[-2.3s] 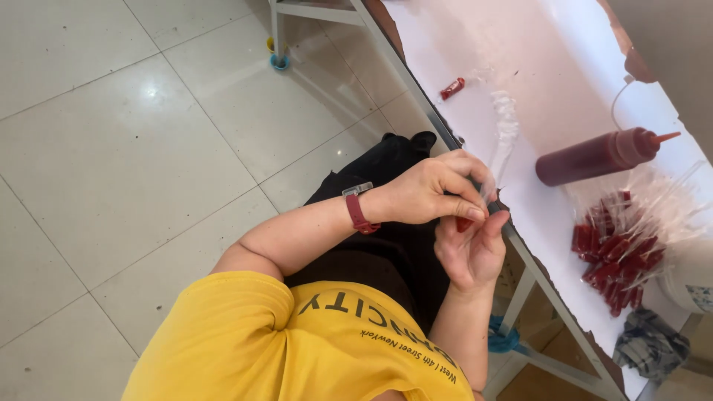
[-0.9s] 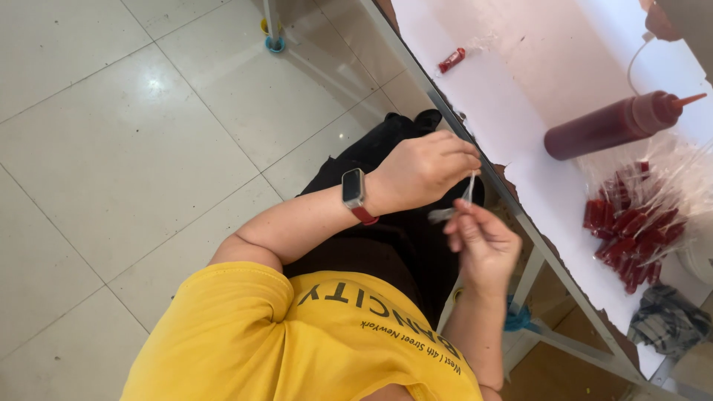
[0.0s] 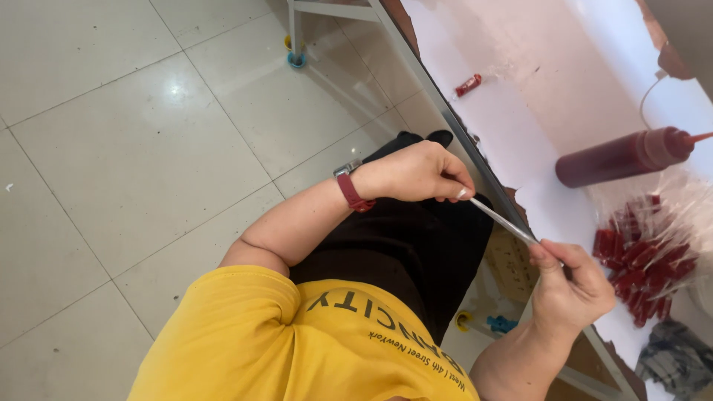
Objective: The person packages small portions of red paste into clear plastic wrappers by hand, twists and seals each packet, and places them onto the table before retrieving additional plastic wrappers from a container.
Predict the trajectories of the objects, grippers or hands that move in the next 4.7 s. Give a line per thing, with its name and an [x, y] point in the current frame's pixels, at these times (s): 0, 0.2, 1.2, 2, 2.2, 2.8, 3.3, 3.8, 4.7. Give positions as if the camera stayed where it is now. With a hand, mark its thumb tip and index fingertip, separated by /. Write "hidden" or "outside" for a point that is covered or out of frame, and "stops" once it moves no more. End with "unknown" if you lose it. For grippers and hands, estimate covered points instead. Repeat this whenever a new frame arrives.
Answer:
red paste packet in clear wrapper: [470, 199] [468, 199] [467, 185] [468, 202] [465, 219] [513, 223] [497, 146] [474, 193] [470, 194]
left hand: [466, 194]/[468, 196] [452, 196]/[454, 198] [467, 167]/[473, 174] [461, 188]/[455, 194] [470, 205]/[456, 202] [484, 222]/[476, 209] [483, 138]/[487, 132] [476, 165]/[481, 159] [471, 177]/[479, 163]
right hand: [535, 242]/[545, 241] [546, 233]/[556, 235] [471, 184]/[472, 187] [506, 217]/[485, 218] [517, 241]/[492, 240] [639, 223]/[596, 227] [515, 193]/[502, 188] [488, 187]/[511, 175] [478, 189]/[482, 183]

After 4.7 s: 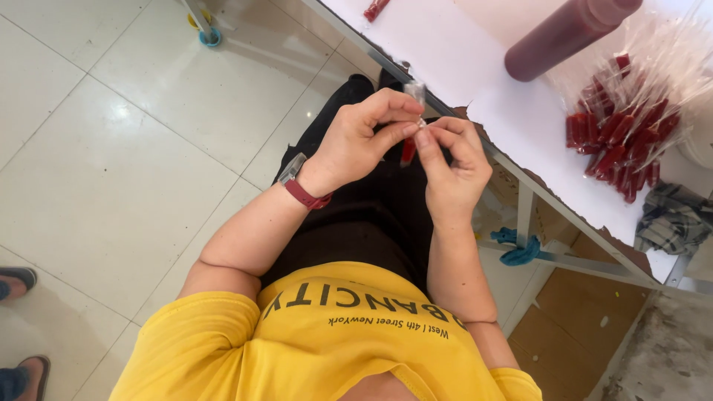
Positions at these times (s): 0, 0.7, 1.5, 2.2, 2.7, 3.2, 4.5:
red paste packet in clear wrapper: [409, 148] [394, 167] [427, 150] [473, 179] [627, 128] [602, 165] [602, 165]
red paste packet in clear wrapper: [377, 9] [377, 9] [377, 9] hidden hidden outside [465, 172]
left hand: [410, 126]/[413, 108] [413, 121]/[413, 120] [424, 149]/[430, 146] [447, 175]/[458, 158] [373, 98]/[382, 85] [375, 5]/outside [459, 156]/[492, 148]
right hand: [421, 136]/[424, 128] [415, 141]/[416, 140] [470, 128]/[466, 124] [627, 197]/[608, 190] outside/[702, 113] unknown

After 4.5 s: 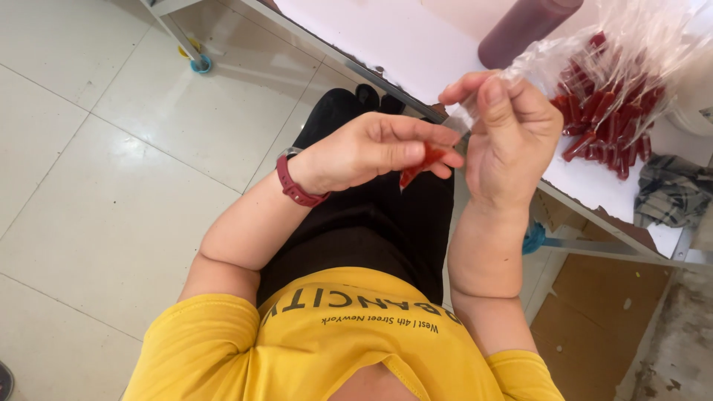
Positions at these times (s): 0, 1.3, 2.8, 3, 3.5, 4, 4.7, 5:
red paste packet in clear wrapper: [423, 163] [410, 149] [373, 152] [392, 175] [385, 147] [362, 154] [305, 116] [379, 127]
left hand: [420, 148]/[453, 138] [394, 124]/[411, 135] [374, 151]/[370, 148] [389, 160]/[396, 156] [384, 146]/[391, 148] [354, 150]/[363, 151] [306, 90]/[318, 86] [359, 110]/[376, 110]
right hand: [495, 83]/[473, 83] [475, 108]/[442, 107] [390, 164]/[390, 155] [376, 172]/[368, 177] [455, 158]/[468, 152] [559, 184]/[558, 177] unknown

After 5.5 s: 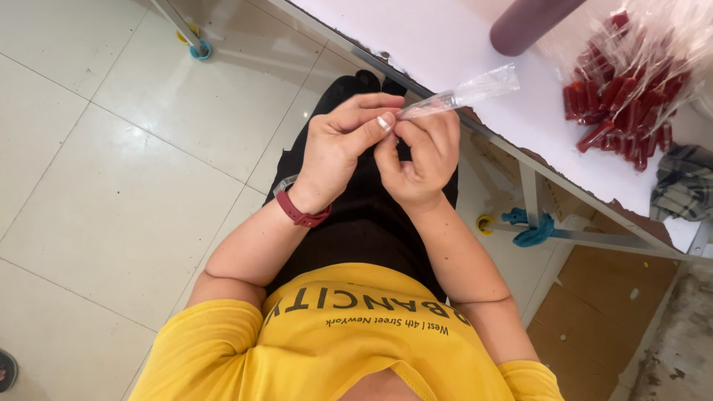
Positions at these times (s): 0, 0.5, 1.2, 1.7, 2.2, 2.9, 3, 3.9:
red paste packet in clear wrapper: [400, 116] [394, 122] [382, 143] [404, 147] [431, 170] [421, 169] [380, 163] [392, 137]
left hand: [385, 121]/[396, 112] [389, 128]/[395, 127] [386, 122]/[387, 123] [404, 134]/[387, 138] [427, 170]/[413, 158] [391, 124]/[394, 121] [395, 139]/[399, 136] [394, 126]/[402, 99]
right hand: [389, 124]/[396, 123] [398, 138]/[398, 125] [399, 160]/[399, 158] [456, 150]/[442, 148] [552, 112]/[532, 119] [402, 147]/[388, 148] [423, 131]/[410, 126] [407, 141]/[409, 135]

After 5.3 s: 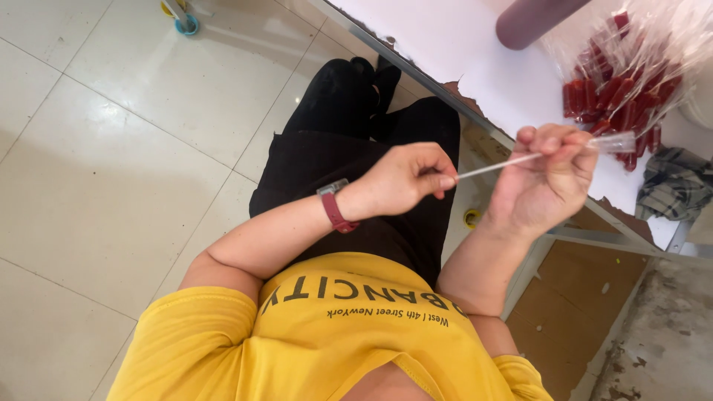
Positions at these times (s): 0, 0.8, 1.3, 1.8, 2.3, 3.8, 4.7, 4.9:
red paste packet in clear wrapper: [455, 178] [578, 123] [576, 131] [577, 129] [578, 127] hidden hidden hidden
pile of red paste packets: [619, 95] [619, 95] [619, 95] [619, 95] [603, 88] [603, 96] [602, 101] [599, 94]
left hand: [452, 179]/[452, 179] [366, 74]/[373, 50] [363, 84]/[370, 63] [367, 90]/[372, 70] [357, 82]/[361, 62] [353, 97]/[360, 84] [358, 106]/[363, 94] [361, 110]/[366, 97]
right hand: [572, 147]/[566, 147] [687, 75]/[689, 64] [639, 80]/[641, 76] [696, 48]/[687, 43] [603, 136]/[631, 121] [603, 66]/[643, 62] [651, 53]/[671, 51] [618, 41]/[653, 50]

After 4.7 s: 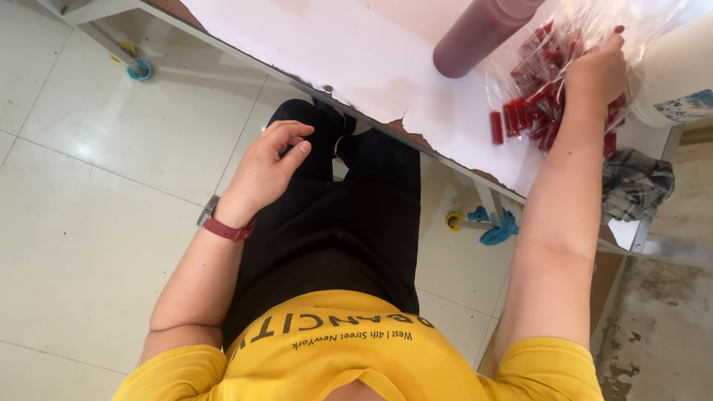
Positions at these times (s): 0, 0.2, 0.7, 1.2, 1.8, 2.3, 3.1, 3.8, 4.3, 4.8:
pile of red paste packets: [555, 91] [550, 86] [570, 92] [572, 82] [557, 98] stops
white plastic bucket: [675, 76] [675, 76] [675, 76] [675, 76] [675, 76] outside [695, 95] [403, 153] [384, 175] [386, 174]
bundle of clear plastic wrappers: hidden hidden hidden hidden hidden hidden [665, 115] [417, 146] [411, 170] [418, 169]
left hand: [309, 146]/[312, 131] [313, 149]/[316, 134] [307, 146]/[308, 129] [310, 141]/[310, 125] [304, 134]/[304, 115] [298, 119]/[294, 96] [319, 146]/[320, 127] [361, 190]/[363, 176] [390, 204]/[384, 207] [401, 189]/[400, 189]
right hand: [594, 37]/[614, 31] [561, 31]/[596, 33] [471, 115]/[476, 91] [503, 38]/[543, 18] [587, 179]/[631, 109] outside [653, 176]/[649, 176] [454, 223]/[448, 221] [436, 229]/[431, 227] [435, 230]/[430, 228]

